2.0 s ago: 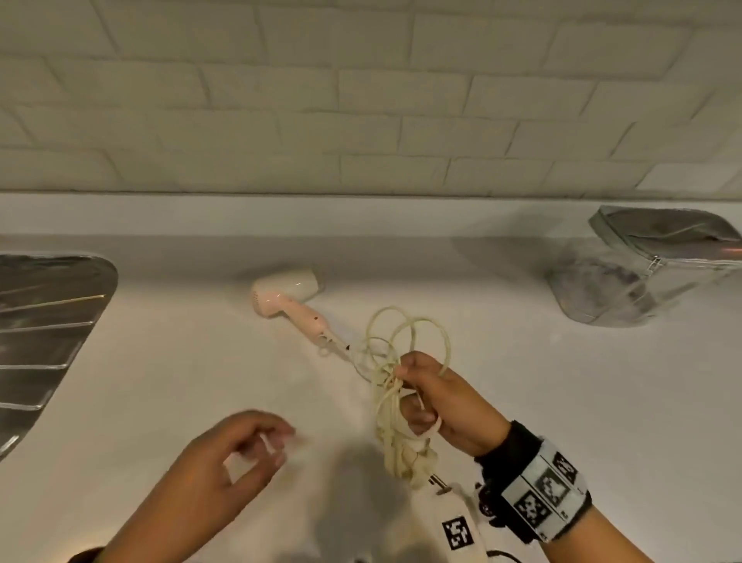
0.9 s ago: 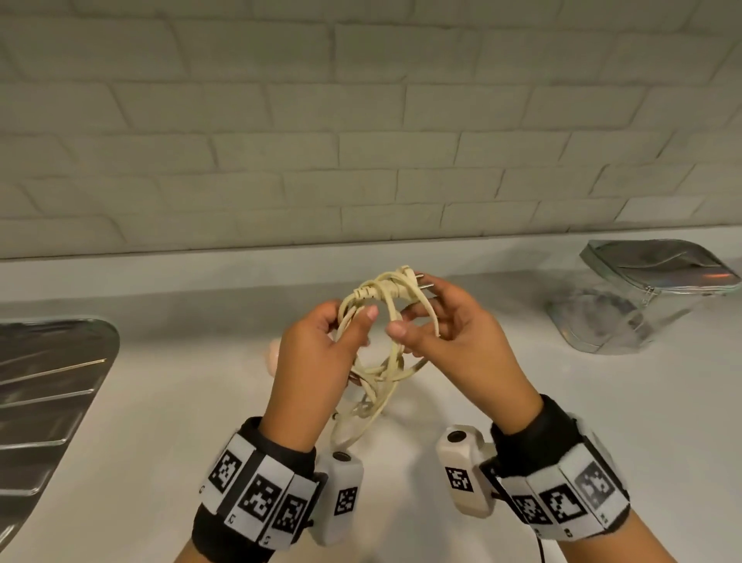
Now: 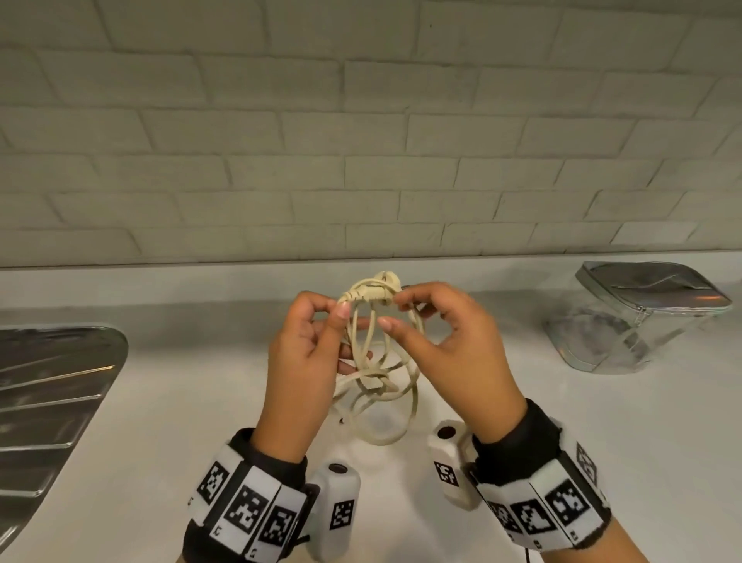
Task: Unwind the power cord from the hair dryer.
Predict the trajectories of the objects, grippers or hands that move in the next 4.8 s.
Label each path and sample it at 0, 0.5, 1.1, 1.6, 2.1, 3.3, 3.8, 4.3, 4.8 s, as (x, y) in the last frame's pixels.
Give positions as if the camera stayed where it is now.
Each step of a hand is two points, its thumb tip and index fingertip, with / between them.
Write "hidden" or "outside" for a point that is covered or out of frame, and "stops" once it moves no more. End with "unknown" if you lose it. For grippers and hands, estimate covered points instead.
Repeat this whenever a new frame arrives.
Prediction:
cream power cord with plug: (378, 354) (371, 348) (393, 345) (391, 354) (389, 364) (355, 354) (339, 355) (329, 328) (345, 359)
left hand: (345, 304)/(348, 314) (295, 281)/(310, 286) (356, 328)/(355, 326) (374, 331)/(369, 326) (394, 338)/(388, 300) (316, 306)/(303, 270) (297, 290)/(291, 268) (295, 268)/(271, 244) (284, 345)/(293, 342)
right hand: (387, 315)/(393, 308) (391, 315)/(392, 301) (429, 291)/(405, 261) (424, 288)/(407, 262) (383, 320)/(389, 267) (431, 295)/(418, 294) (465, 282)/(475, 276) (372, 391)/(360, 331) (377, 335)/(366, 301)

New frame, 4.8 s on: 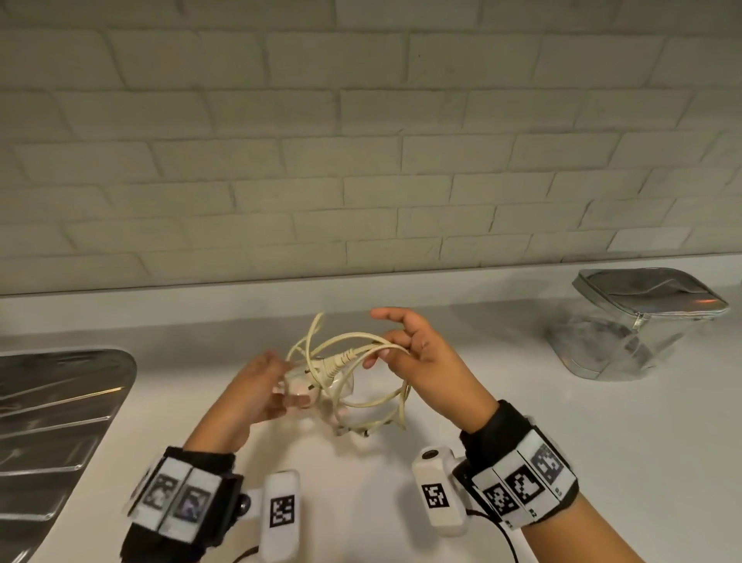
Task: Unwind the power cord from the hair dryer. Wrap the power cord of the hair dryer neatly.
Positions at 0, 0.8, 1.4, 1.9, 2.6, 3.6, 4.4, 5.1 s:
cream power cord with plug: (348, 371) (375, 404) (352, 375) (347, 347) (367, 352) (304, 361) (294, 447) (295, 428)
left hand: (289, 360)/(298, 357) (363, 342)/(371, 360) (291, 325)/(305, 339) (293, 309)/(305, 313) (334, 301)/(348, 315) (190, 268)/(206, 273) (139, 418)/(135, 422) (469, 488)/(471, 449)
right hand: (378, 348)/(367, 315) (382, 362)/(372, 345) (458, 322)/(466, 313) (442, 344)/(426, 307) (442, 370)/(441, 360) (473, 362)/(462, 363) (497, 406)/(492, 410) (460, 359)/(480, 384)

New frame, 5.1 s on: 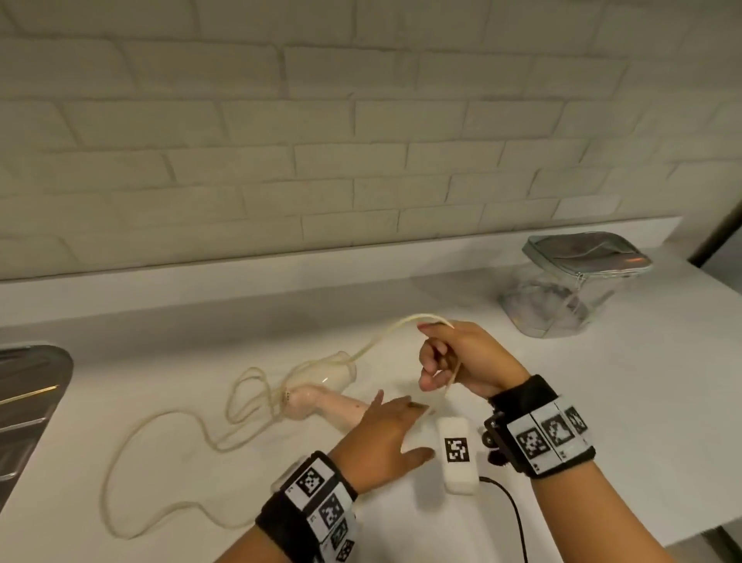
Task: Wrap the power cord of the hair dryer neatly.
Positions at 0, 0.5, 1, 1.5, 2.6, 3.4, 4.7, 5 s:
pink and white hair dryer: (322, 395) (330, 488) (220, 505) (250, 459) (286, 455) (302, 456) (282, 464) (291, 453)
cream power cord with plug: (255, 406) (365, 307) (308, 376) (292, 418) (337, 367) (332, 376) (299, 322) (306, 352)
left hand: (432, 445)/(433, 410) (331, 333)/(341, 362) (181, 349)/(205, 373) (254, 325)/(273, 338) (300, 339)/(316, 359) (304, 322)/(321, 330) (221, 321)/(245, 327) (259, 317)/(280, 331)
right hand: (419, 324)/(439, 347) (442, 270)/(417, 252) (368, 314)/(359, 324) (334, 404)/(290, 423) (357, 306)/(338, 295) (334, 326)/(331, 323) (371, 330)/(356, 335) (368, 360)/(355, 366)

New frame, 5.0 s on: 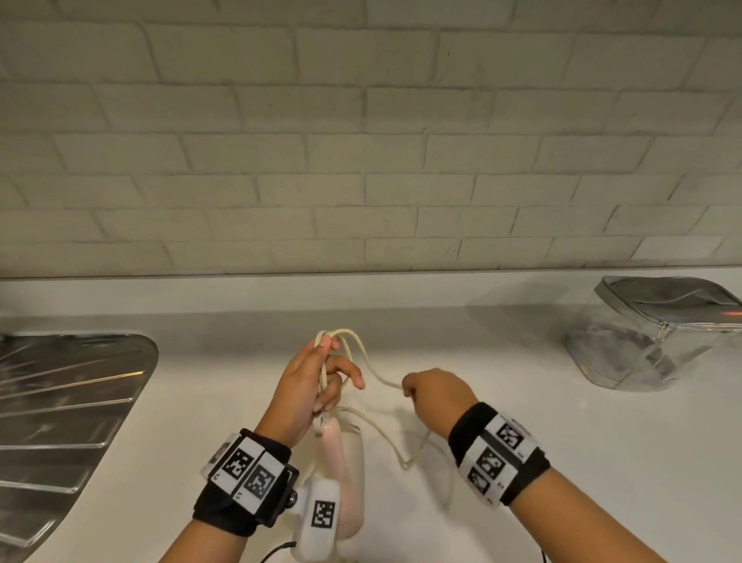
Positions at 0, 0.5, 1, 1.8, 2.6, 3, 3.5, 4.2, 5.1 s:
pink and white hair dryer: (342, 470) (354, 457) (345, 466) (348, 463) (350, 474) (337, 480) (347, 474) (367, 484) (367, 490)
cream power cord with plug: (362, 371) (369, 377) (392, 346) (335, 346) (378, 364) (353, 350) (367, 364) (358, 352) (358, 359)
left hand: (324, 334)/(342, 349) (366, 338)/(386, 330) (368, 347)/(363, 379) (354, 341)/(364, 326) (383, 372)/(400, 375) (344, 371)/(352, 371) (361, 391)/(382, 374) (376, 347)/(384, 336) (357, 346)/(378, 361)
right hand: (421, 388)/(407, 391) (391, 369)/(379, 363) (443, 347)/(478, 348) (390, 419)/(351, 410) (421, 346)/(421, 353) (463, 312)/(451, 303) (428, 376)/(412, 365) (395, 376)/(392, 371) (396, 436)/(375, 420)

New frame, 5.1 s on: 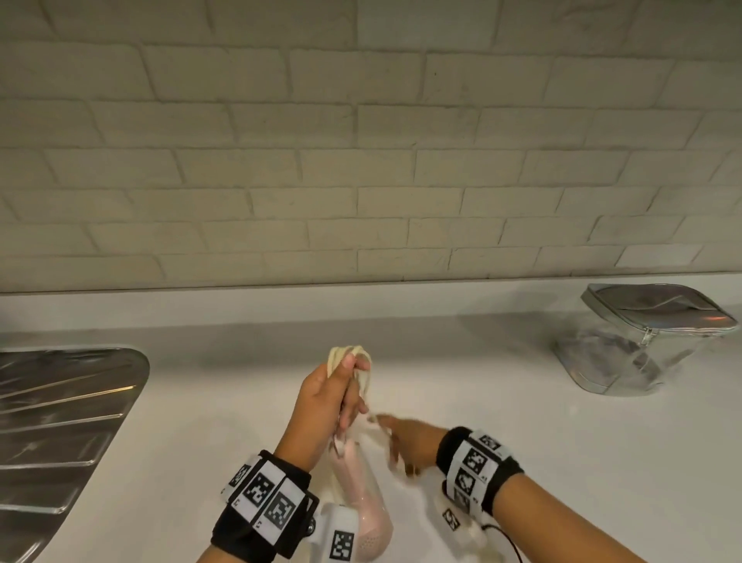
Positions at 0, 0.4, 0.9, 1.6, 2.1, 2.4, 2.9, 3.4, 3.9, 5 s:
pink and white hair dryer: (362, 499) (344, 482) (351, 484) (351, 479) (350, 484) (358, 482) (358, 479) stops
cream power cord with plug: (351, 369) (313, 358) (380, 381) (376, 378) (370, 386) (383, 389) (381, 388) (378, 378) (394, 390) (383, 388)
left hand: (351, 355)/(371, 370) (336, 349)/(333, 329) (401, 391)/(400, 406) (391, 377)/(380, 377) (351, 358)/(358, 379) (373, 367)/(377, 389) (366, 358)/(376, 376) (363, 354)/(376, 367) (391, 368)/(400, 369) (378, 358)/(385, 370)
right hand: (391, 446)/(369, 430) (399, 454)/(399, 470) (390, 358)/(377, 339) (382, 370)/(373, 378) (423, 416)/(421, 415) (446, 356)/(432, 363) (403, 356)/(386, 364) (368, 408)/(371, 377) (423, 416)/(411, 404) (394, 358)/(393, 365)

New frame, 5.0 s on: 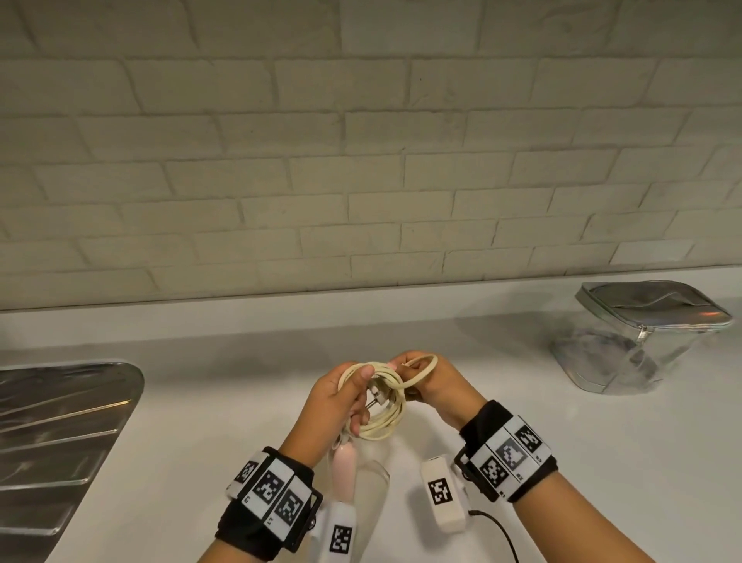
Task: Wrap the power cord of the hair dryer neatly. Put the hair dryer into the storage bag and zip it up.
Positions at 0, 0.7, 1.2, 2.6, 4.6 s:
pink and white hair dryer: (355, 488) (356, 490) (350, 496) (362, 489) (521, 468)
cream power cord with plug: (377, 397) (377, 390) (346, 383) (370, 388) hidden
left hand: (370, 367)/(378, 379) (360, 358)/(369, 372) (324, 350)/(335, 371) (352, 351)/(360, 375) unknown
right hand: (387, 366)/(386, 373) (366, 410)/(359, 383) (435, 374)/(424, 374) (356, 387)/(357, 388) unknown

